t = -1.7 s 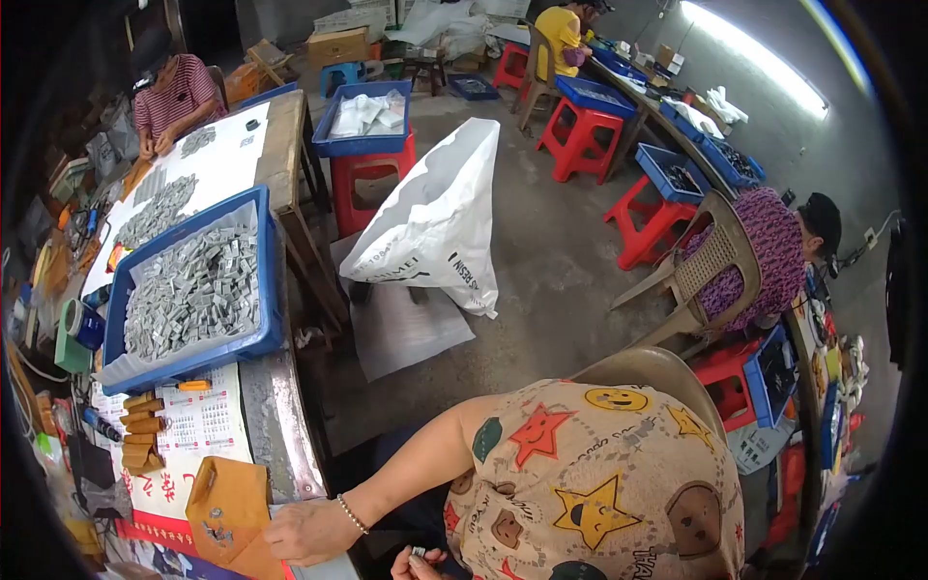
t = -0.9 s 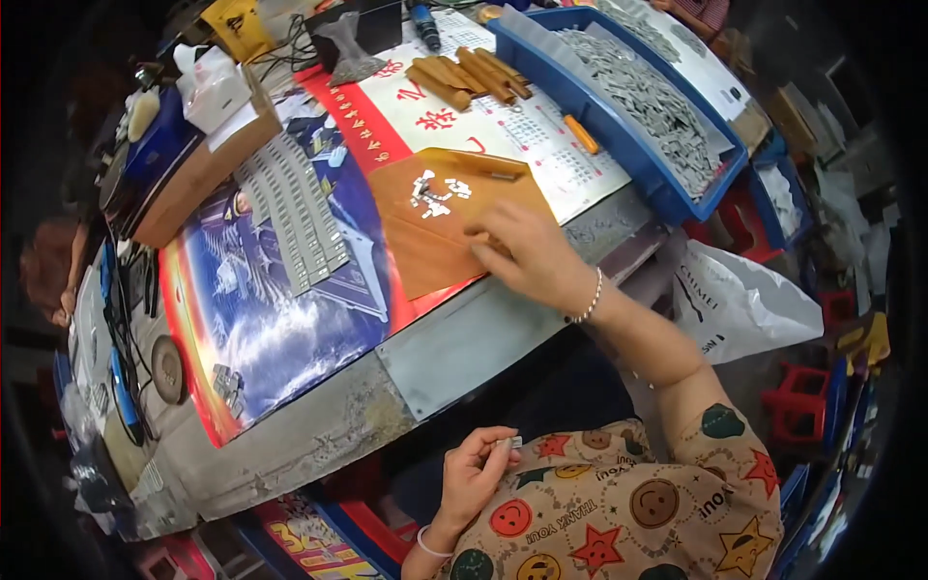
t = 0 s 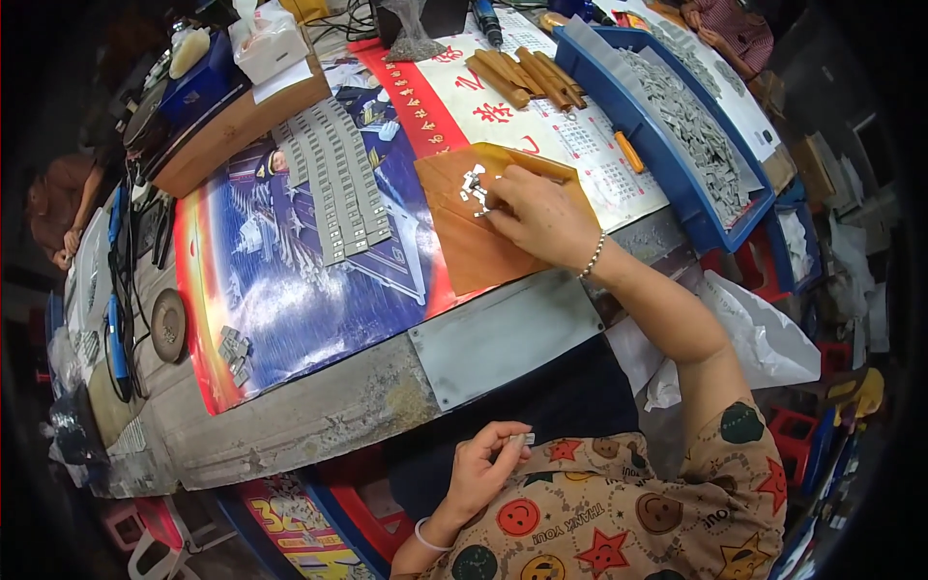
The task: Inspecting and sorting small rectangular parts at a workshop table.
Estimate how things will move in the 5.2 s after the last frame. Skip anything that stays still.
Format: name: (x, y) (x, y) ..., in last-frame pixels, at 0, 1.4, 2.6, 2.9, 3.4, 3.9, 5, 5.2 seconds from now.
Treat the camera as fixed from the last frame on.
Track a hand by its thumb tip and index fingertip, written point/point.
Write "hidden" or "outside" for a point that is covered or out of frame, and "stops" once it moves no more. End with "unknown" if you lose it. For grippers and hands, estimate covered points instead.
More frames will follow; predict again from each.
small grey rectangular part: (526, 438) (527, 430) (510, 422) (503, 422) (505, 425) (493, 436) (492, 418) (490, 416)
tiny silver metal insert: hidden hidden (506, 403) (501, 409) (499, 416) (488, 418) hidden hidden
left hand: (519, 439)/(525, 429) (520, 432)/(527, 420) (502, 419)/(505, 403) (490, 415)/(495, 402) (495, 420)/(500, 409) (478, 425)/(481, 425) (490, 425)/(489, 400) (490, 425)/(488, 402)
right hand: (497, 212)/(500, 206) (496, 219)/(492, 206) (521, 399)/(514, 389) (516, 408)/(511, 400) (513, 415)/(509, 408) (502, 397)/(496, 394) (512, 412)/(516, 407) (508, 411)/(512, 405)

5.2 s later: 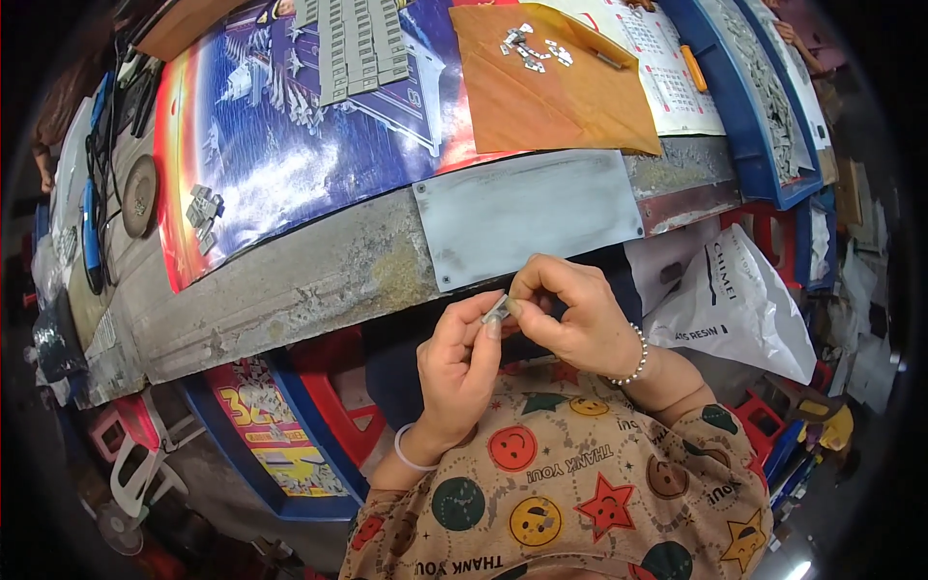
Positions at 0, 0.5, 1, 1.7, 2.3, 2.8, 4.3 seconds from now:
small grey rectangular part: (496, 310) (492, 311) (498, 323) (494, 317) (496, 325) (505, 331) (509, 330)
left hand: (494, 321)/(496, 292) (491, 323)/(489, 296) (499, 331)/(495, 303) (497, 324)/(492, 297) (498, 331)/(493, 303) (504, 339)/(506, 311) (503, 338)/(508, 316)
right hand: (519, 307)/(525, 301) (507, 309)/(518, 299) (512, 315)/(519, 301) (512, 308)/(521, 299) (510, 306)/(509, 289) (516, 311)/(512, 299) (523, 335)/(511, 303)

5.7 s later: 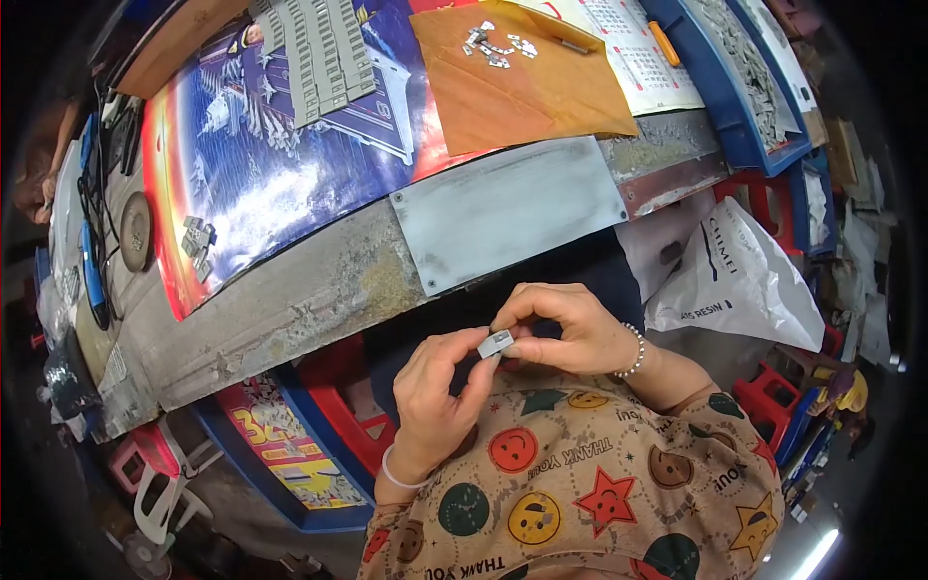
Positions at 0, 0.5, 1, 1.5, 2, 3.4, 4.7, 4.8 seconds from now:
small grey rectangular part: (494, 344) (432, 340) (251, 112) (274, 70) (279, 57) (270, 51) stops
left hand: (488, 356)/(478, 330) (424, 351)/(412, 332) (244, 127)/(238, 117) (272, 80)/(267, 72) (274, 69)/(266, 64) (524, 365)/(525, 351) (532, 356)/(552, 338) (528, 355)/(550, 337)
right hand: (512, 349)/(503, 329) (509, 340)/(492, 307) (547, 202)/(548, 182) (536, 213)/(541, 195) (534, 212)/(539, 194) (552, 184)/(551, 166) stops

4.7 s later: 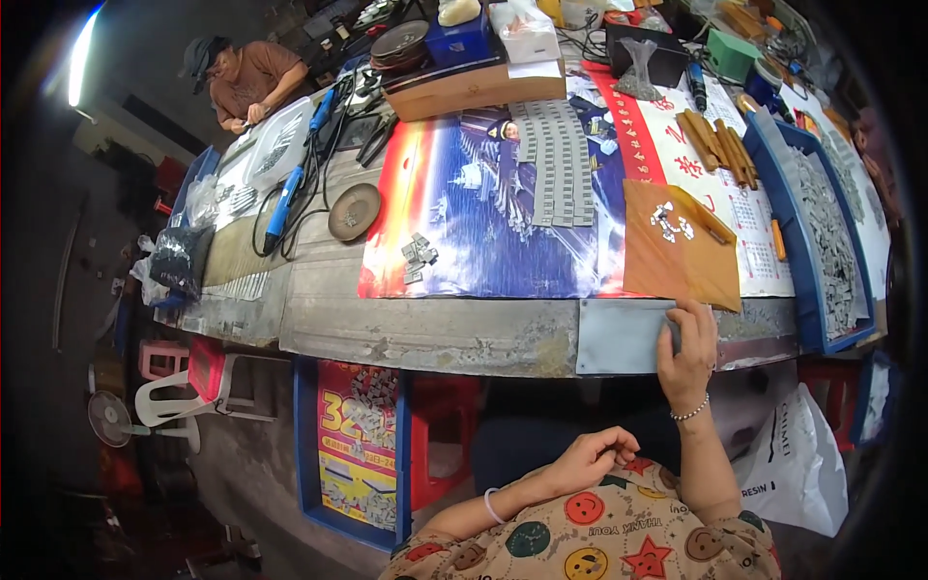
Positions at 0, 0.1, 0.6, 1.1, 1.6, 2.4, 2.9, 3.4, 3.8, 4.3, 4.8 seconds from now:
small grey rectangular part: (413, 277) (413, 277) (413, 277) (413, 277) (413, 277) (413, 277) (411, 277) (562, 396) (590, 412) (595, 412) (605, 415)
left hand: (612, 455)/(633, 447) (610, 454)/(631, 446) (603, 449)/(622, 443) (603, 450)/(620, 445) (499, 397)/(508, 387) (406, 284)/(400, 277) (411, 285)/(401, 284) (552, 402)/(546, 395) (576, 415)/(574, 402) (585, 413)/(586, 400) (593, 416)/(597, 407)
right hand: (672, 331)/(677, 316) (672, 331)/(677, 317) (685, 422)/(691, 414) (714, 482)/(774, 448) (661, 420)/(683, 375) (645, 352)/(648, 334) (639, 350)/(642, 338) (616, 385)/(613, 371) (601, 409)/(594, 394) (601, 408)/(598, 395) (693, 310)/(693, 301)

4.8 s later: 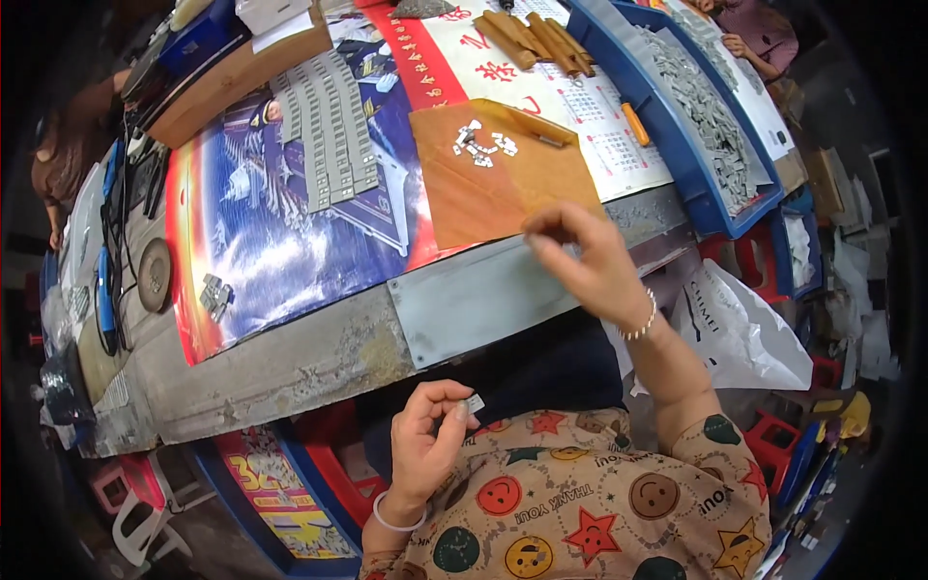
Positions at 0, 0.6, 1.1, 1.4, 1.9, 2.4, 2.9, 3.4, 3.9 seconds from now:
small grey rectangular part: (473, 403) (485, 416) (479, 413) (478, 413) (492, 410) (490, 407) (481, 358) (475, 354) (481, 377)
tiny silver metal insert: hidden hidden hidden hidden hidden (506, 303) (484, 340) (472, 341) (493, 350)
left hand: (461, 405)/(463, 391) (477, 418)/(480, 406) (473, 414)/(475, 401) (471, 416)/(475, 402) (485, 411)/(488, 397) (482, 404)/(486, 395) (475, 361)/(472, 338) (461, 353)/(462, 349) (473, 374)/(474, 360)
right hand: (537, 244)/(535, 232) (471, 150)/(467, 144) (463, 145)/(464, 142) (459, 142)/(458, 138) (490, 172)/(496, 175) (515, 305)/(503, 296) (496, 338)/(484, 313) (485, 339)/(475, 326) (505, 340)/(504, 337)

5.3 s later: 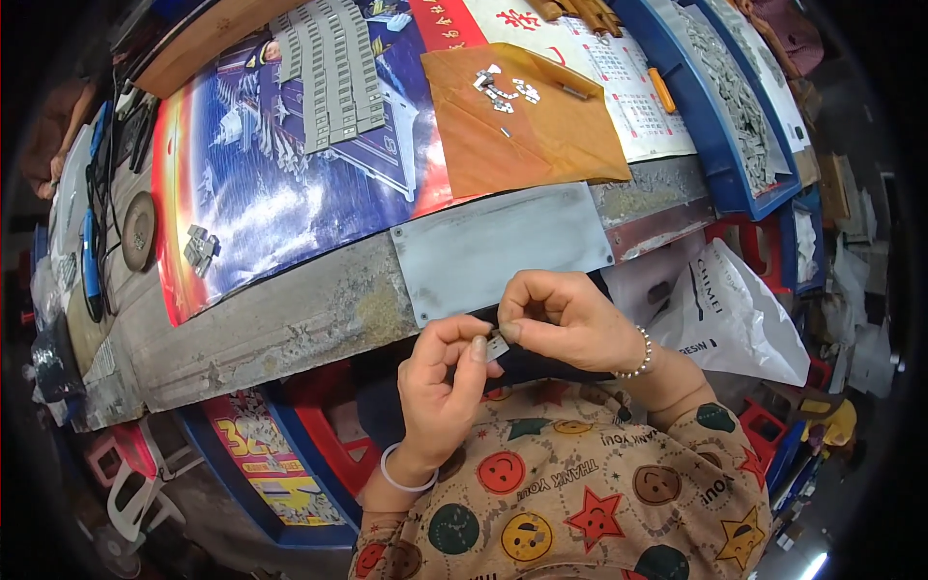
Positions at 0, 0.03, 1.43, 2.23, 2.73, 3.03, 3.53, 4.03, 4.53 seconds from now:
small grey rectangular part: (496, 347) (494, 347) (477, 359) (470, 355) (452, 349) stops
left hand: (479, 343)/(481, 332) (477, 343)/(478, 329) (470, 353)/(453, 341) (461, 352)/(449, 325) (449, 352)/(432, 319) (446, 349)/(430, 315) (444, 348)/(428, 315) (440, 349)/(430, 317) (446, 350)/(440, 322)
right hand: (507, 333)/(509, 331) (508, 330)/(512, 330) (484, 346)/(485, 333) (480, 345)/(476, 338) (463, 345)/(456, 333) (459, 344)/(454, 329) (457, 345)/(458, 326) (455, 344)/(458, 329) (459, 346)/(462, 334)

